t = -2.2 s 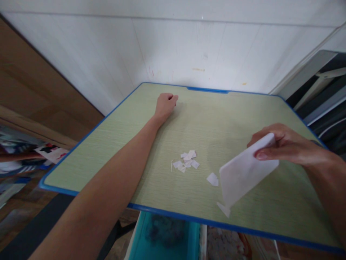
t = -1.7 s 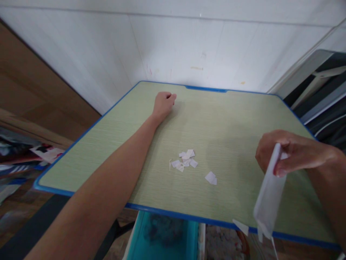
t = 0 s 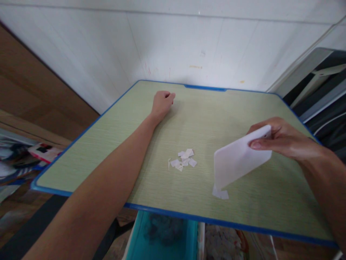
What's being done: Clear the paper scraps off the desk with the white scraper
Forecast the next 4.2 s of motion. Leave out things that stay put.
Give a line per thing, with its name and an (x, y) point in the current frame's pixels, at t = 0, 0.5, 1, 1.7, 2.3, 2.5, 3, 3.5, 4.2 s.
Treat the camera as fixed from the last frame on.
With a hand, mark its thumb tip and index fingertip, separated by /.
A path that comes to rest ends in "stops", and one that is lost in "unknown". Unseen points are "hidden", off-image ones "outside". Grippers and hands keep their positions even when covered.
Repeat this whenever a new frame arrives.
white plastic scraper: (241, 157) (263, 189) (242, 151) (233, 141) (222, 158) (228, 151) (212, 168) (200, 186) (195, 183)
white paper scrap: (220, 193) (259, 235) hidden hidden hidden hidden hidden hidden hidden
right hand: (247, 149)/(251, 150) (264, 177)/(261, 174) (253, 141)/(252, 144) (236, 134)/(243, 143) (224, 154)/(230, 156) (227, 148)/(233, 150) (215, 163)/(244, 171) (202, 178)/(231, 187) (201, 180)/(223, 186)

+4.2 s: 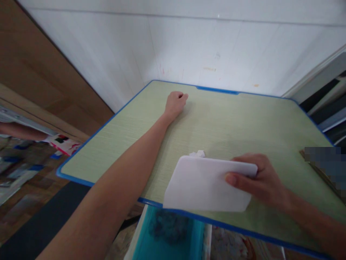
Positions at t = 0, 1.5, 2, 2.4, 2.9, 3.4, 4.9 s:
white plastic scraper: (210, 184) (240, 152) (254, 155) (265, 186) (266, 185) (258, 161) (236, 153)
white paper scrap: hidden (203, 167) (219, 178) (249, 228) (257, 233) hidden hidden
right hand: (216, 182)/(238, 190) (242, 152)/(247, 148) (252, 148)/(256, 149) (265, 173)/(269, 171) (266, 173)/(270, 171) (261, 152)/(263, 153) (239, 154)/(241, 152)

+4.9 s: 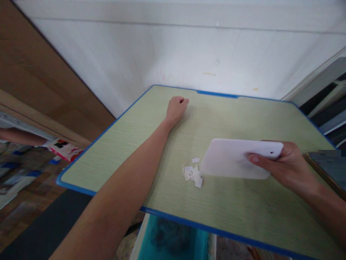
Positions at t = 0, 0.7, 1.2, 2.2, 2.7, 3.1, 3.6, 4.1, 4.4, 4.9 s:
white plastic scraper: (240, 158) (250, 153) (256, 155) (258, 147) (272, 171) (283, 200) (284, 200) (264, 167) (265, 169) (288, 204)
white paper scrap: hidden (204, 160) (204, 160) (218, 160) (244, 208) (277, 251) hidden hidden hidden hidden
white paper scrap: hidden (207, 168) (213, 181) (213, 181) (213, 181) (213, 181) (213, 181) (226, 197) (229, 202) (281, 257)
right hand: (242, 160)/(245, 157) (253, 150)/(257, 147) (258, 155)/(262, 153) (260, 146)/(263, 146) (271, 162)/(275, 163) (281, 184)/(281, 178) (286, 185)/(289, 181) (263, 165)/(268, 161) (266, 167)/(270, 165) (286, 188)/(282, 178)

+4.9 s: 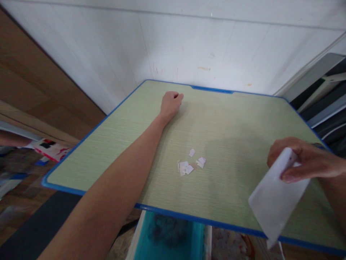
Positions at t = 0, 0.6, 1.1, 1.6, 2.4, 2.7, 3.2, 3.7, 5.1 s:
white plastic scraper: (278, 194) (250, 143) (245, 152) (249, 149) (255, 147) (255, 150) (260, 146) (271, 185) (268, 172)
white paper scraps: (201, 162) (201, 162) (203, 180) (204, 169) (208, 161) (209, 160) (216, 168) (254, 234) hidden
right hand: (277, 179)/(273, 170) (253, 145)/(256, 137) (248, 155)/(250, 146) (247, 152)/(255, 151) (254, 142)/(264, 144) (254, 145)/(266, 146) (258, 144)/(266, 145) (273, 176)/(272, 167) (271, 162)/(273, 156)

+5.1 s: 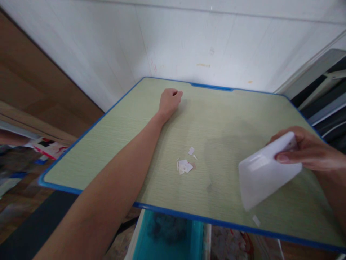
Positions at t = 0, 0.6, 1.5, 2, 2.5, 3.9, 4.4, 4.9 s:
white plastic scraper: (268, 170) (274, 189) (238, 135) (232, 153) (239, 170) (226, 167) (223, 173) (218, 198)
right hand: (271, 160)/(273, 153) (276, 179)/(273, 171) (240, 133)/(242, 129) (236, 156)/(238, 150) (241, 166)/(245, 163) (229, 174)/(231, 166) (222, 176)/(246, 188) (218, 202)/(240, 223)

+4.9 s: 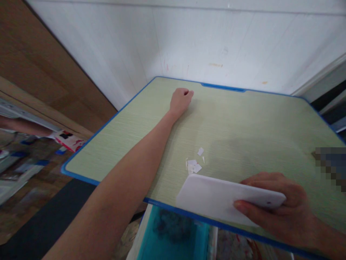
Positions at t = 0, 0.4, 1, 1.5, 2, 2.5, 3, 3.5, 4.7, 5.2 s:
white plastic scraper: (229, 201) (249, 157) (249, 149) (244, 147) (271, 156) (259, 162) (254, 165) (252, 167) (262, 159) (266, 176)
pile of white paper scraps: (194, 166) (194, 166) (194, 166) (194, 166) (194, 166) (194, 169) (194, 171) (195, 172) (207, 177) (208, 179)
right hand: (229, 205)/(253, 229) (248, 160)/(250, 162) (251, 151)/(252, 154) (243, 154)/(240, 151) (264, 161)/(269, 159) (255, 169)/(255, 164) (250, 170)/(250, 166) (250, 171)/(247, 169) (258, 160)/(261, 159) (260, 182)/(255, 178)

